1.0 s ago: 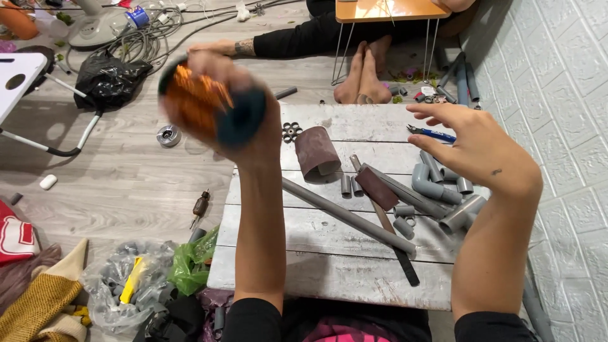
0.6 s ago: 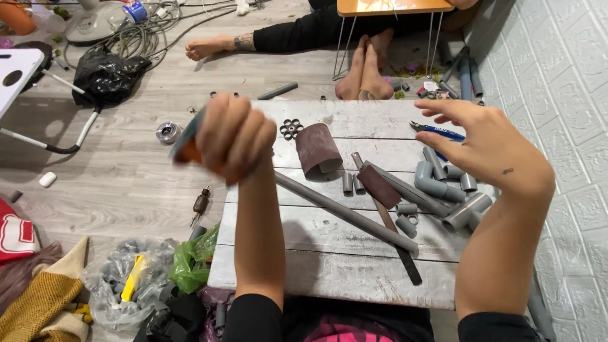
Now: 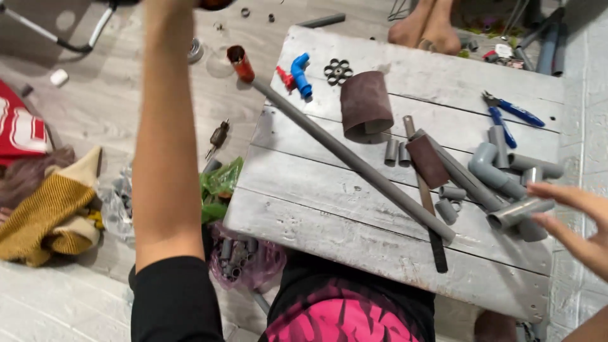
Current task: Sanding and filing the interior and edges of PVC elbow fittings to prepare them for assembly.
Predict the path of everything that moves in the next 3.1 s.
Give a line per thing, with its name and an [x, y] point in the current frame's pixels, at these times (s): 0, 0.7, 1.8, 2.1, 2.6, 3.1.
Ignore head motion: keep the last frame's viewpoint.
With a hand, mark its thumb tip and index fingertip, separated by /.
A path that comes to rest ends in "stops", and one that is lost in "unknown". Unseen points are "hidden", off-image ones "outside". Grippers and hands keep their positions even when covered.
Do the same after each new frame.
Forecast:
copper wire spool with blue ends: [215, 4] [298, 24] [319, 33] stops
long gray PVC pipe: [353, 160] [353, 160] [339, 157] [313, 161] [258, 170] [261, 191]
metal saw blade with black handle: [425, 194] [425, 194] [425, 194] [425, 194] [421, 190] [435, 159]
left hand: [172, 18]/[198, 5] [319, 12]/outside [403, 209]/[411, 188] [378, 189]/[396, 188] [332, 176]/[353, 166] [344, 213]/[357, 200]
right hand: [534, 218]/[529, 182] [509, 232]/[504, 207] [433, 255]/[450, 246] [435, 252]/[452, 250] [437, 243]/[449, 244] [457, 218]/[445, 228]

